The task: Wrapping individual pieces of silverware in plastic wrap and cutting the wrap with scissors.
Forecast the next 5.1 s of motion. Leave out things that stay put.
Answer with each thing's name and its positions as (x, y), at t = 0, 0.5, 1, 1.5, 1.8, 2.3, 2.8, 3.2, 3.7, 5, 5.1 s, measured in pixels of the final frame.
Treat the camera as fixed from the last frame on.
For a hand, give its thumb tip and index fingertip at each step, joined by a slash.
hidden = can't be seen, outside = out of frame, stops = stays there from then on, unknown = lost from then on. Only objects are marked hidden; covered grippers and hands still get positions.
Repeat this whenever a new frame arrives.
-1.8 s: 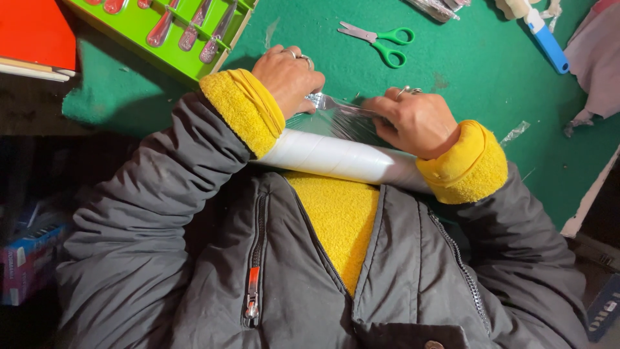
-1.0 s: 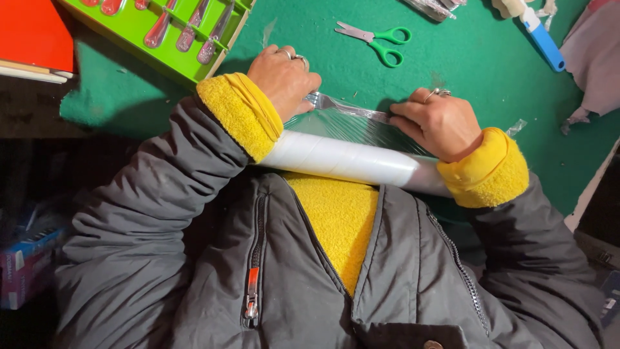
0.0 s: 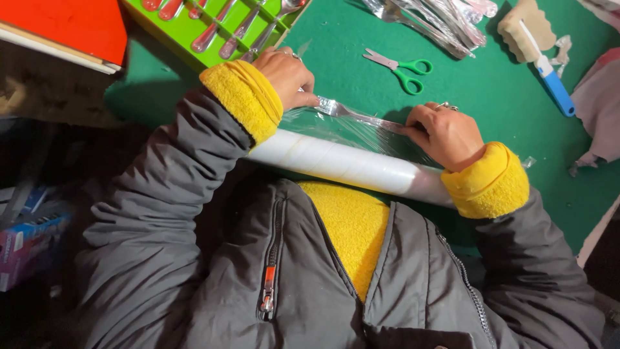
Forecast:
green-handled scissors: (400, 69) (400, 69) (400, 69) (412, 56) (419, 59) (485, 134) (452, 141) (436, 140) (415, 140) (380, 136) (377, 136)
roll of plastic wrap: (334, 163) (334, 163) (334, 163) (360, 125) (353, 116) (352, 107) (337, 118) (323, 120) (323, 134) (336, 160) (333, 160)
left hand: (315, 108)/(302, 94) (281, 92)/(275, 85) (329, 113)/(326, 93) (355, 138)/(348, 107) (352, 137)/(343, 108) (356, 134)/(344, 93) (359, 136)/(341, 97) (358, 137)/(340, 99) (365, 138)/(340, 111) (341, 154)/(335, 136) (339, 154)/(334, 138)
right hand: (402, 131)/(413, 127) (403, 130)/(415, 126) (403, 128)/(416, 126) (424, 79)/(421, 61) (431, 80)/(424, 59) (501, 167)/(488, 150) (478, 164)/(460, 154) (467, 160)/(449, 151) (445, 155)/(434, 145) (402, 143)/(399, 139) (400, 145)/(398, 141)

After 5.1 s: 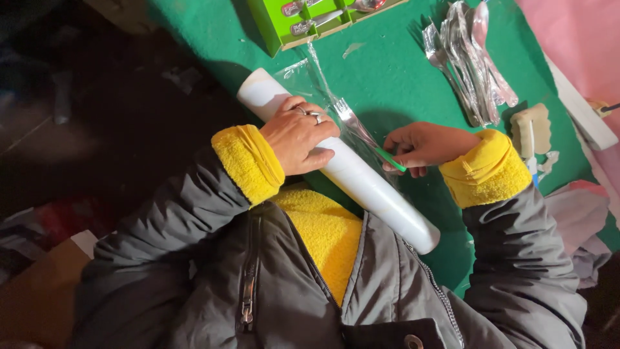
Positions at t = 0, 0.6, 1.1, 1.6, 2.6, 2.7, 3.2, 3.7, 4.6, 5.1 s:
green-handled scissors: (379, 152) (375, 151) (375, 148) (365, 140) (348, 124) (347, 124) (341, 114) (334, 103) (323, 88) (327, 93)
left hand: (330, 154)/(331, 137) (330, 120)/(334, 101) (330, 118)/(333, 100) (331, 121)/(336, 102) (343, 158)/(341, 136) (345, 163)/(344, 139) (346, 168)/(342, 145) (347, 168)/(340, 146) stops
right hand: (389, 168)/(387, 164) (386, 167)/(381, 157) (389, 163)/(379, 156) (373, 156)/(369, 148) (359, 135)/(352, 131) (356, 134)/(351, 130) (349, 125)/(346, 124) (340, 112)/(341, 117) (322, 98)/(329, 104) (331, 107)/(337, 114)

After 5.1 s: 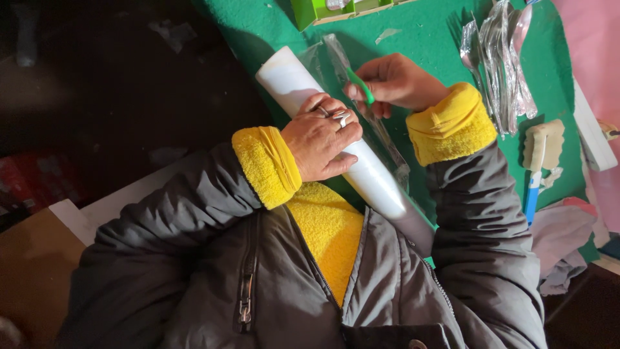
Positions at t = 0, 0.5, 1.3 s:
green-handled scissors: (352, 77) (416, 69) (435, 59)
silver fork: (378, 129) (378, 129) (392, 137)
left hand: (353, 162)/(351, 135) (357, 156)/(351, 135) (364, 82)/(361, 79)
right hand: (352, 93)/(355, 101) (424, 97)/(443, 75) (387, 122)/(395, 116)

